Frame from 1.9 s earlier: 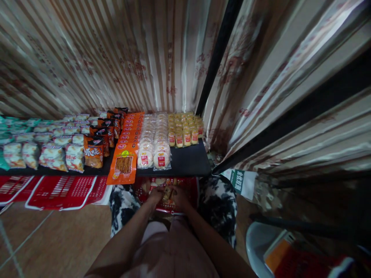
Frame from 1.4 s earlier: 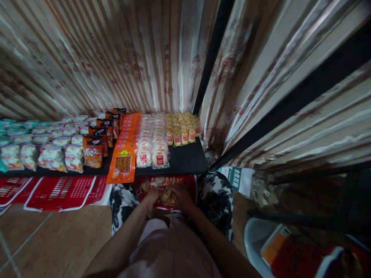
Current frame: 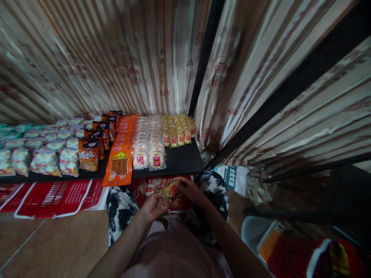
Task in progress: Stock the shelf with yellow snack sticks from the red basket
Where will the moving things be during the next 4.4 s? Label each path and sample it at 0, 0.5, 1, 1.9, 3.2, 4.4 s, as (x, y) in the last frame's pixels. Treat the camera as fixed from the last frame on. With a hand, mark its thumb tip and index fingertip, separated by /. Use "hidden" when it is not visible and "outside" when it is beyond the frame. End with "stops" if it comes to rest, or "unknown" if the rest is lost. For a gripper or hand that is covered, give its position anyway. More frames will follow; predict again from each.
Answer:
yellow snack packet with red label: (169, 191) (172, 182) (177, 173) (187, 159) (193, 132) (197, 131)
left hand: (166, 196)/(170, 190) (171, 196)/(171, 188) (180, 177)/(177, 178) (185, 155)/(184, 153) (194, 128)/(195, 125) (197, 131)/(200, 127)
right hand: (176, 184)/(173, 181) (180, 180)/(178, 183) (185, 176)/(182, 176) (186, 164)/(188, 156) (181, 150)/(186, 142) (182, 151)/(186, 142)

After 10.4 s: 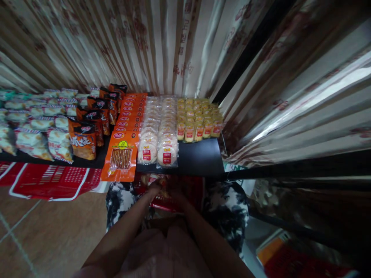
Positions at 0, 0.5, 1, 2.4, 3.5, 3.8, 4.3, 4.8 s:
yellow snack packet with red label: (163, 185) (164, 182) (169, 191) (188, 200) (191, 188) (191, 183) (196, 179) (204, 166)
left hand: (163, 186)/(166, 180) (166, 189)/(165, 183) (167, 198)/(171, 185) (185, 206)/(184, 194) (190, 192)/(186, 187) (192, 187)/(189, 185) (196, 180)/(194, 176) (202, 168)/(200, 165)

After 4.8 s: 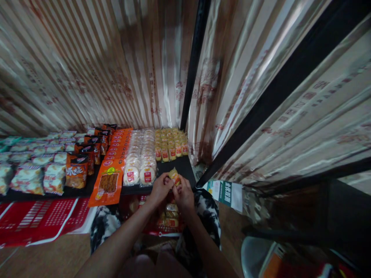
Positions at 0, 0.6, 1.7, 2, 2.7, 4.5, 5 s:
yellow snack packet with red label: (175, 178) (179, 161) (186, 152) stops
left hand: (173, 180)/(173, 178) (179, 162)/(179, 162) (185, 152)/(185, 146) (184, 152)/(184, 146) (181, 162)/(186, 158) (164, 216)/(167, 214) unknown
right hand: (175, 184)/(178, 174) (179, 177)/(181, 165) (181, 170)/(184, 158) stops

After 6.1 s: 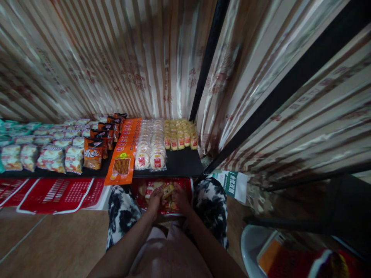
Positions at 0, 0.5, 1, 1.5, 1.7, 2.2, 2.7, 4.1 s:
yellow snack packet with red label: (168, 191) (166, 192) (166, 193) (169, 190) (172, 192) (174, 180) (181, 171) (187, 148)
left hand: (163, 192)/(163, 192) (161, 189)/(165, 193) (157, 188)/(164, 194) (159, 183)/(168, 191) (164, 186)/(170, 189) (173, 186)/(172, 184) (180, 178)/(179, 174) (186, 150)/(186, 148)

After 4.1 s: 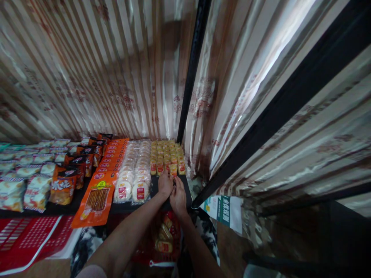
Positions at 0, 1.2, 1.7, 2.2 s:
left hand: (171, 176)/(172, 174) (171, 174)/(172, 169) (172, 176)/(177, 174) (166, 189)/(169, 183)
right hand: (175, 188)/(174, 176) (172, 185)/(174, 174) (173, 186)/(173, 175) (170, 188)/(167, 185)

